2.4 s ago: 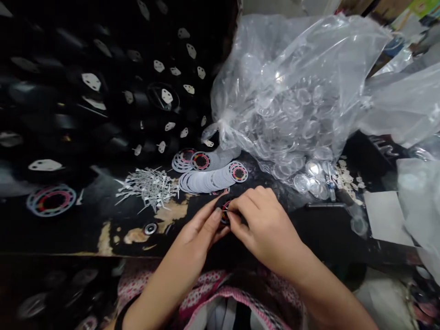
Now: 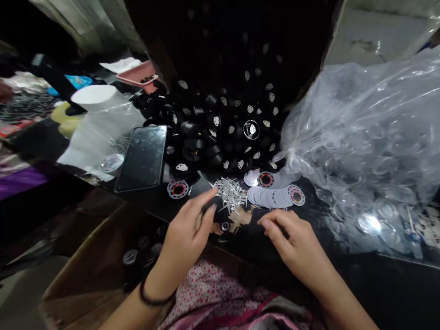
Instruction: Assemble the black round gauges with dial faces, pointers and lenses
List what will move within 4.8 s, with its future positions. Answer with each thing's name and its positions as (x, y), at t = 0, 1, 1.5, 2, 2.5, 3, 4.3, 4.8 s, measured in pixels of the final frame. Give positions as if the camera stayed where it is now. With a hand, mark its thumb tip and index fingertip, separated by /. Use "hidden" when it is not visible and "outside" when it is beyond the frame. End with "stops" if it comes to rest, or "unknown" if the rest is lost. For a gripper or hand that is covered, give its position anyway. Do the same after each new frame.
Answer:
black round gauge housing: hidden (269, 212) (263, 220) (262, 222) (266, 217) (256, 235) (228, 211) (261, 220)
printed round dial face: hidden (302, 195) (295, 196) (285, 214) (273, 218) (257, 237) (227, 211) (262, 222)
left hand: (215, 206)/(219, 186) (260, 223)/(262, 204) (259, 219)/(259, 214) (250, 209)/(262, 209) (260, 221)/(262, 206) (257, 234)/(258, 223) (234, 212)/(233, 197) (264, 222)/(263, 212)
right hand: (262, 222)/(259, 232) (275, 213)/(277, 222) (294, 200)/(296, 188) (292, 205)/(292, 204) (275, 211)/(282, 216) (265, 229)/(264, 225) (254, 222)/(254, 227) (270, 223)/(268, 232)

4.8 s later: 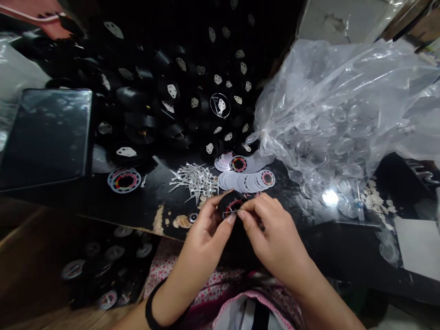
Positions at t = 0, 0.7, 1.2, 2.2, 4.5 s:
black round gauge housing: (232, 207) (232, 215) (254, 220) (267, 218) (248, 213)
printed round dial face: (232, 210) (252, 217) (263, 221) (269, 216) (256, 213)
white pointer needle: (234, 213) (247, 217) (255, 220) hidden (249, 215)
left hand: (235, 210)/(234, 198) (231, 220)/(231, 204) (260, 221)/(262, 214) (268, 216)/(271, 212) (254, 207)/(249, 203)
right hand: (242, 210)/(240, 220) (237, 222)/(247, 239) (374, 216)/(363, 210) (282, 231)/(280, 247) (300, 164)/(302, 160)

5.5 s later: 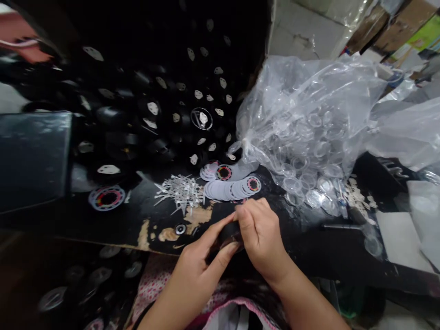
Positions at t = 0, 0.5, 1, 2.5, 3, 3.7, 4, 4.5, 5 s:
black round gauge housing: hidden (107, 172) hidden (200, 214) (215, 217) (178, 230) (170, 217) (165, 218) (190, 218)
printed round dial face: (252, 184) (252, 184) (252, 184) (238, 202) (222, 220) (182, 232) (176, 218) (172, 219) (195, 219)
left hand: (231, 246)/(235, 221) (131, 236)/(134, 206) (139, 176)/(133, 150) (187, 203)/(208, 197) (211, 218)/(216, 203) (184, 234)/(188, 218) (171, 215)/(175, 205) (170, 216)/(173, 211) (191, 215)/(195, 207)

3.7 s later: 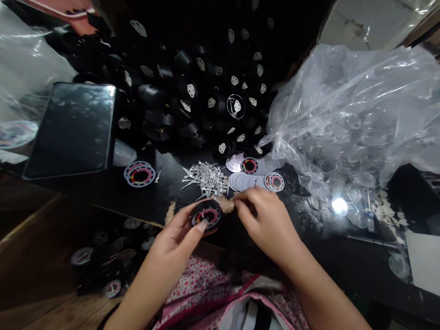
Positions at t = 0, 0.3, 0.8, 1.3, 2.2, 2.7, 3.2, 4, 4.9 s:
black round gauge housing: (206, 216) (202, 202) (196, 203) (223, 206) (246, 209) (240, 218) (256, 222) (265, 221) (265, 217)
printed round dial face: (206, 218) (203, 204) (198, 204) (222, 207) (244, 212) (248, 217) (251, 221) (264, 221) (259, 217)
white pointer needle: hidden hidden hidden hidden (247, 214) (250, 217) (252, 219) (262, 220) (261, 217)
metal rod tool: (368, 240) (368, 240) (368, 240) (368, 240) (368, 240) (368, 240) (368, 240) (302, 232) (369, 232)
left hand: (210, 221)/(214, 205) (201, 200)/(205, 191) (199, 202)/(201, 197) (221, 204)/(225, 196) (247, 213)/(245, 201) (246, 223)/(246, 211) (243, 213)/(251, 210) (262, 217)/(266, 214) (256, 211)/(261, 207)
right hand: (236, 204)/(234, 205) (229, 188)/(232, 189) (229, 191)/(230, 196) (242, 210)/(242, 208) (254, 215)/(253, 223) (252, 222)/(255, 239) (410, 236)/(401, 226) (292, 234)/(287, 260) (354, 227)/(347, 219)

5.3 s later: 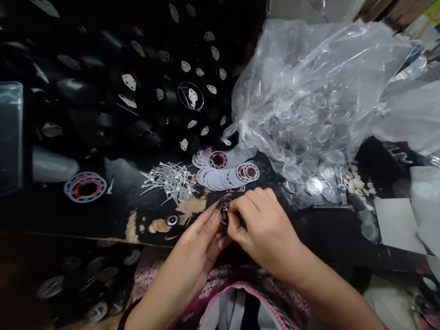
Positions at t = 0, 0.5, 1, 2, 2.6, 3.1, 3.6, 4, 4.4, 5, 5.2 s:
black round gauge housing: (227, 211) (226, 217) (227, 200) hidden hidden hidden hidden hidden hidden hidden hidden
black round gauge housing: hidden hidden hidden hidden hidden hidden hidden hidden (116, 164) (82, 154) (90, 161)
printed round dial face: (226, 212) (226, 219) (227, 198) hidden hidden hidden hidden hidden hidden hidden hidden
clear round lens: hidden (295, 174) (227, 196) hidden hidden hidden hidden hidden hidden hidden hidden
left hand: (226, 209)/(229, 202) (228, 211)/(228, 202) (218, 197)/(226, 196) unknown
right hand: (234, 209)/(233, 216) (291, 173)/(293, 166) (228, 215)/(226, 193) (214, 200)/(210, 194) (201, 184)/(197, 172) (196, 178)/(190, 166) (183, 174)/(173, 162) (167, 160)/(174, 136) (135, 115)/(138, 97) (78, 80)/(109, 46) (100, 47)/(115, 34)

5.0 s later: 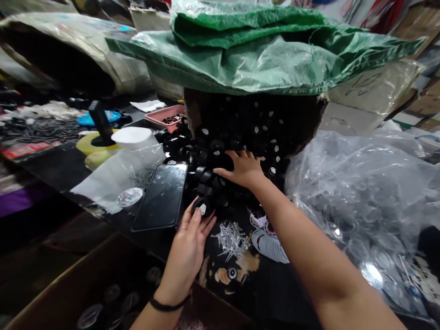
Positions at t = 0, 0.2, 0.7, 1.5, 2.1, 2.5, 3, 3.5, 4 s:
black round gauge housing: (202, 208) (204, 213) (207, 219) (249, 258) (277, 278) (277, 283) (233, 274) (224, 254) (236, 260)
printed round dial face: hidden hidden (298, 243) (282, 268) (281, 284) (280, 288) (233, 277) (224, 255) (236, 262)
left hand: (199, 209)/(201, 196) (199, 212)/(200, 199) (203, 216)/(210, 208) (245, 253)/(256, 250) (271, 280)/(274, 263) (277, 286)/(278, 269) (234, 271)/(234, 260) (226, 251)/(229, 243) (234, 257)/(239, 251)
right hand: (214, 169)/(227, 152) (239, 164)/(241, 154) (302, 245)/(305, 236) (283, 266)/(277, 255) (285, 273)/(288, 277) (282, 278)/(289, 282) (255, 252)/(255, 256) (249, 246)/(249, 251) (261, 261)/(262, 269)

